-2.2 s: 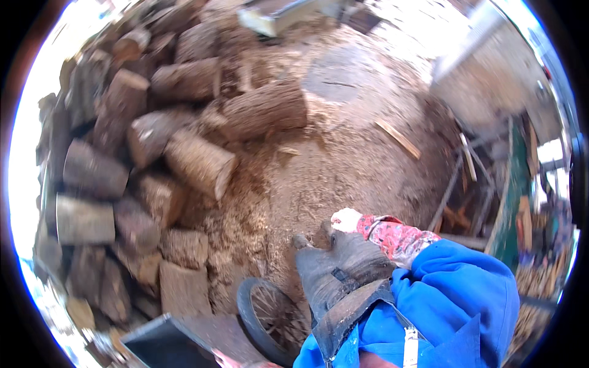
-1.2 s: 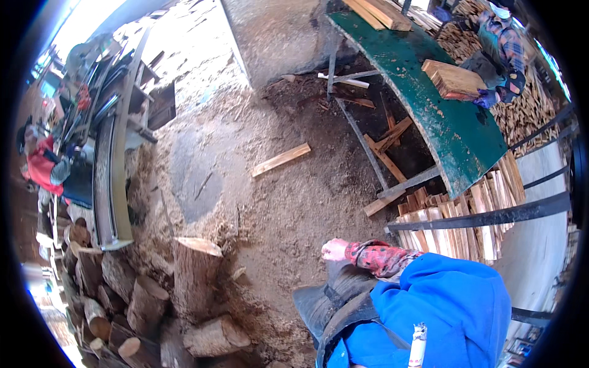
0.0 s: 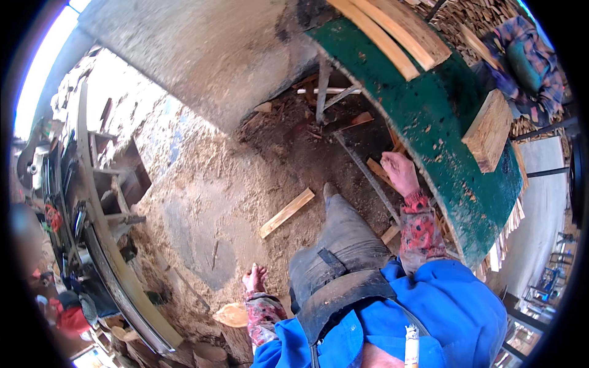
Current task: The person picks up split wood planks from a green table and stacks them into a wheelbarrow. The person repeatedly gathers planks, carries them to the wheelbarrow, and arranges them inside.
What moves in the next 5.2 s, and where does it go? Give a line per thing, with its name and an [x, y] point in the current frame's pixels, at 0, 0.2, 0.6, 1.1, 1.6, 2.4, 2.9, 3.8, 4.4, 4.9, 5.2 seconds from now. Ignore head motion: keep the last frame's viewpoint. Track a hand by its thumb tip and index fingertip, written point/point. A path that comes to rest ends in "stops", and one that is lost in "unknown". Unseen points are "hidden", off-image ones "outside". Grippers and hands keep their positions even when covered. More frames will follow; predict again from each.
reddish wood slab: hidden hidden hidden [417, 23] [417, 23] [417, 23] [417, 32] outside [317, 32] [323, 44] [319, 36]
left hand: [254, 266]/[255, 270] [270, 249]/[272, 254] [276, 243]/[279, 247] [251, 188]/[253, 196] [251, 113]/[252, 115] [323, 38]/[309, 33] [325, 41]/[311, 35] [328, 39]/[313, 35] [316, 40]/[323, 44] [322, 47]/[323, 48] [327, 40]/[325, 44]
right hand: [383, 164]/[384, 158] [387, 107]/[390, 102] [373, 70]/[376, 61] [353, 95]/[359, 82] [349, 90]/[356, 80] [398, 31]/[401, 30] [410, 35]/[417, 31] outside [322, 34]/[329, 41] [309, 0]/[312, 2] [306, 1]/[308, 0]

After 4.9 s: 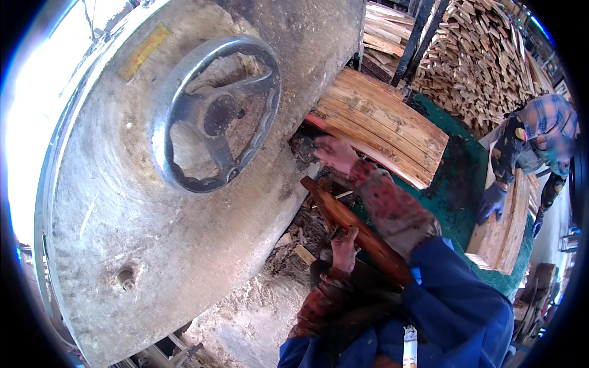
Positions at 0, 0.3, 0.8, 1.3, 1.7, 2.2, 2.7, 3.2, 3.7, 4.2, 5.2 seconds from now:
short dark bark piece: hidden [308, 147] [308, 143] [384, 206] [390, 242] [390, 246] [383, 244] [382, 241] stops
left hand: [353, 229]/[353, 226] [359, 227]/[357, 229] [355, 230]/[356, 233] [356, 230]/[357, 228] [370, 241]/[362, 232] [377, 241]/[361, 232] [374, 238]/[362, 231] [371, 238]/[360, 231] [370, 240]/[363, 231] [371, 240]/[367, 236] [373, 238]/[363, 230]
right hand: [316, 153]/[317, 147] [302, 130]/[301, 125] [308, 142]/[311, 142] [388, 214]/[391, 225] [400, 249]/[402, 262] [406, 255]/[409, 253] [386, 268]/[391, 243] [386, 265]/[390, 242] [383, 267]/[387, 242] [381, 267]/[383, 242] [328, 149]/[333, 120]

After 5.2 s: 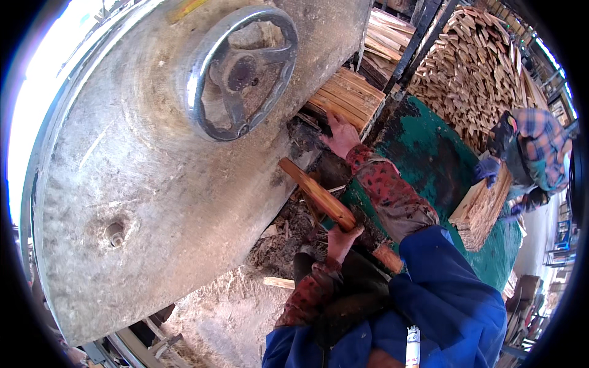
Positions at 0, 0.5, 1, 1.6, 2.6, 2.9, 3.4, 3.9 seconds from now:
short dark bark piece: [366, 230] [368, 230] [363, 223] [366, 227] [367, 231] [370, 228] [378, 231] hidden
pale-faced bark slab: [322, 112] [322, 112] [322, 112] [322, 112] [334, 137] [333, 142] [356, 178] [359, 213]
left hand: [361, 227]/[351, 218] [361, 225]/[354, 221] [359, 228]/[355, 224] [360, 229]/[352, 220] [360, 227]/[355, 221] [362, 229]/[357, 220] [361, 227]/[352, 222] [368, 232]/[368, 224]
right hand: [323, 136]/[330, 110] [331, 141]/[337, 118] [348, 155]/[360, 134] [357, 155]/[368, 134] [313, 137]/[316, 109] [331, 150]/[335, 126] [373, 210]/[378, 184] [375, 230]/[373, 217]

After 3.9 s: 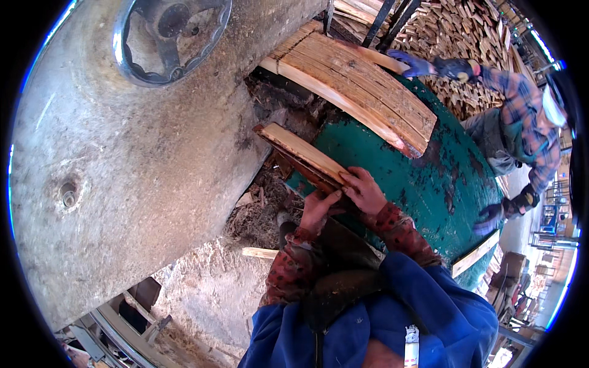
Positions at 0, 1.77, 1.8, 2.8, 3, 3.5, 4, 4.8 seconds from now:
reddish wood slab: [313, 178] [306, 191] [306, 192] [318, 208] [318, 208] [314, 199] [309, 192] [311, 191]
pale-faced bark slab: [308, 156] [345, 171] [345, 171] [342, 178] [344, 177] [332, 174] [317, 171] [314, 171]
dark bark slab: [373, 57] [373, 57] [373, 57] [404, 218] [392, 211] [319, 157] [304, 154] [307, 156]
tapered wood offcut: hidden hidden hidden [286, 68] [286, 68] [286, 68] [286, 68] [295, 80]
left hand: [337, 191]/[338, 183] [323, 191]/[316, 188] [323, 191]/[315, 189] [320, 191]/[312, 189] [323, 192]/[315, 188] [327, 191]/[321, 191] stops
right hand: [345, 189]/[342, 174] [343, 227]/[343, 212] [348, 227]/[348, 211] [410, 217]/[415, 211] [405, 210]/[407, 205] [343, 162]/[345, 150] [316, 152]/[320, 142] [313, 100]/[318, 94]

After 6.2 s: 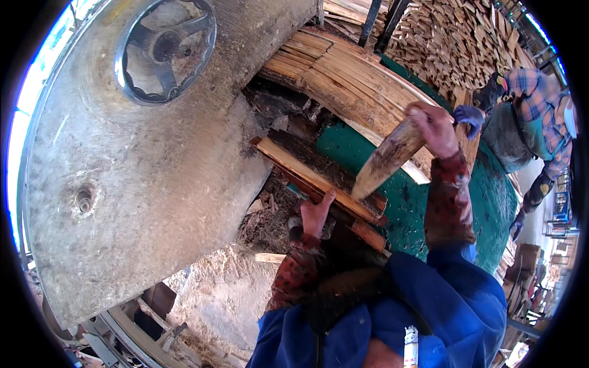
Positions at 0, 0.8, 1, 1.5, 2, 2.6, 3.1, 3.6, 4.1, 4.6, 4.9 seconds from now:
reddish wood slab: [320, 200] [311, 199] [309, 198] [312, 196] [312, 195] [314, 199] [322, 202] [325, 207] [327, 210] [346, 223] [354, 232]
pale-faced bark slab: [318, 182] hidden hidden hidden hidden hidden hidden [346, 202] [348, 204] [317, 175] [298, 157]
dark bark slab: [327, 172] [303, 150] [296, 145] [301, 150] [316, 159] [322, 163] [329, 166] [340, 174] [338, 174] stops
tapered wood offcut: [388, 158] [306, 172] [310, 168] [302, 162] [303, 164] [305, 164] [308, 165] [314, 165] [313, 163] [316, 171] hidden
long dark bark slab: hidden hidden hidden [300, 75] [300, 75] [300, 75] [299, 93] [339, 93] [369, 107] [372, 159] [363, 174]
left hand: [331, 193]/[324, 188] [328, 199]/[325, 196] [323, 205]/[321, 194] [328, 198]/[327, 194] [327, 194]/[325, 193] [327, 194]/[323, 190] [327, 192]/[322, 189] [325, 190]/[321, 189] [325, 192]/[325, 193] [316, 197]/[320, 197] [322, 191]/[320, 195]
right hand: [408, 113]/[405, 110] [273, 164]/[276, 144] [295, 172]/[299, 151] [313, 165]/[316, 151] [338, 129]/[350, 107] [349, 148]/[360, 126] [336, 130]/[338, 119] [361, 150]/[364, 141] [404, 184]/[407, 180] [418, 232]/[422, 230] [402, 241]/[410, 236]

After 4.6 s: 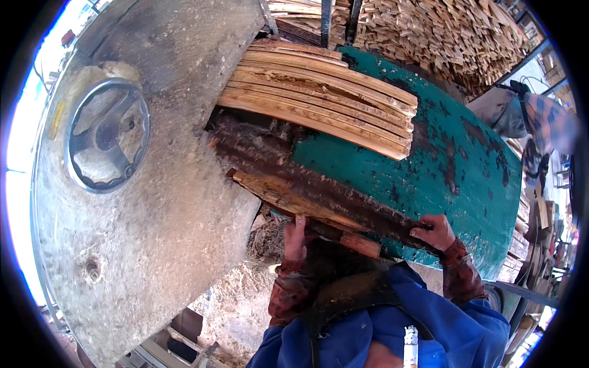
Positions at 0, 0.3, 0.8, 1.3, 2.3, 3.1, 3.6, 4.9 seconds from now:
reddish wood slab: [336, 236] [347, 242] [346, 243] [348, 242] [346, 242] [347, 244] [345, 244] [328, 232]
pale-faced bark slab: [297, 194] [275, 180] [276, 180] [276, 177] [276, 181] [277, 182] [277, 183] hidden
dark bark slab: [317, 188] [316, 188] [312, 186] [317, 184] [315, 188] [340, 199] [317, 183] [316, 176]
long dark bark slab: [327, 191] [325, 203] [311, 202] [319, 206] [328, 211] [349, 219] [351, 220] [361, 236]
long bark-backed plank: hidden hidden [293, 48] [293, 48] hidden [360, 175] [355, 206] [337, 209]
bundle of split planks: [322, 88] [322, 88] [322, 88] [322, 88] [362, 98] [385, 109] [443, 147] [464, 276]
left hand: [300, 217]/[307, 214] [305, 210]/[306, 211] [308, 209]/[305, 212] [310, 208]/[305, 208] [306, 209]/[303, 211] [297, 212]/[295, 211] [303, 210]/[300, 211] [291, 198]/[288, 196]
right hand: [411, 233]/[418, 229] [398, 242]/[407, 234] [351, 215]/[350, 203] [373, 120]/[378, 100] [397, 128]/[397, 103] [424, 150]/[423, 128] [473, 208]/[482, 188] [425, 310]/[425, 305]

